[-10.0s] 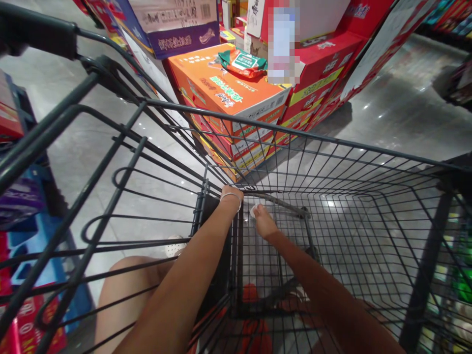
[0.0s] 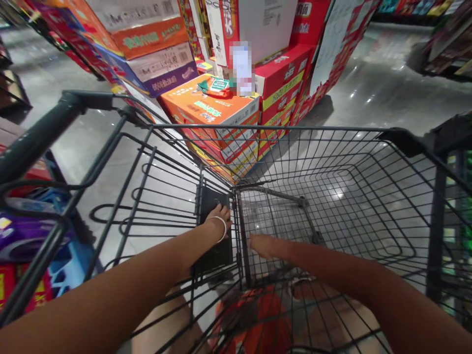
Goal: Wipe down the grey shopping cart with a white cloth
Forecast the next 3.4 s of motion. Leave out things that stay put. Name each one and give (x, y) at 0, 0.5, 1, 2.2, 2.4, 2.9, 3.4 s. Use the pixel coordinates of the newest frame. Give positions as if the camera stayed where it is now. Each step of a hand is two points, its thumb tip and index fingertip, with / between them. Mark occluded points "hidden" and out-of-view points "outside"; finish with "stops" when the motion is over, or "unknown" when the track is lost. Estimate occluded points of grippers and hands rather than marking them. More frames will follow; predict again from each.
white cloth: (249, 242) hidden hidden (253, 229) (253, 230) (247, 255) (248, 242)
left hand: (226, 240)/(232, 228) (206, 228)/(209, 205) (186, 226)/(199, 201) (222, 238)/(227, 228) (241, 264)/(248, 255) (231, 256)/(237, 243) (231, 266)/(235, 255)

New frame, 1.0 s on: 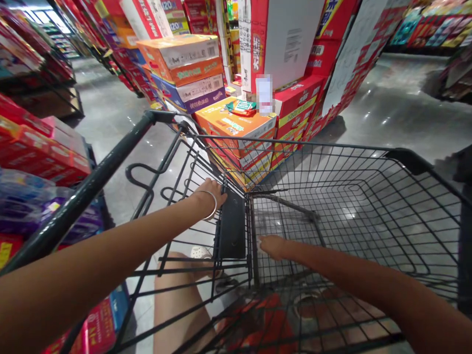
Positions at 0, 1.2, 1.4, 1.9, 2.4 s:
white cloth: hidden (265, 231) (264, 233) (257, 256) (259, 244)
left hand: (212, 216)/(223, 197) (240, 232)/(243, 224) (254, 259)/(261, 252) (243, 253)/(250, 243) (243, 263)/(247, 254)

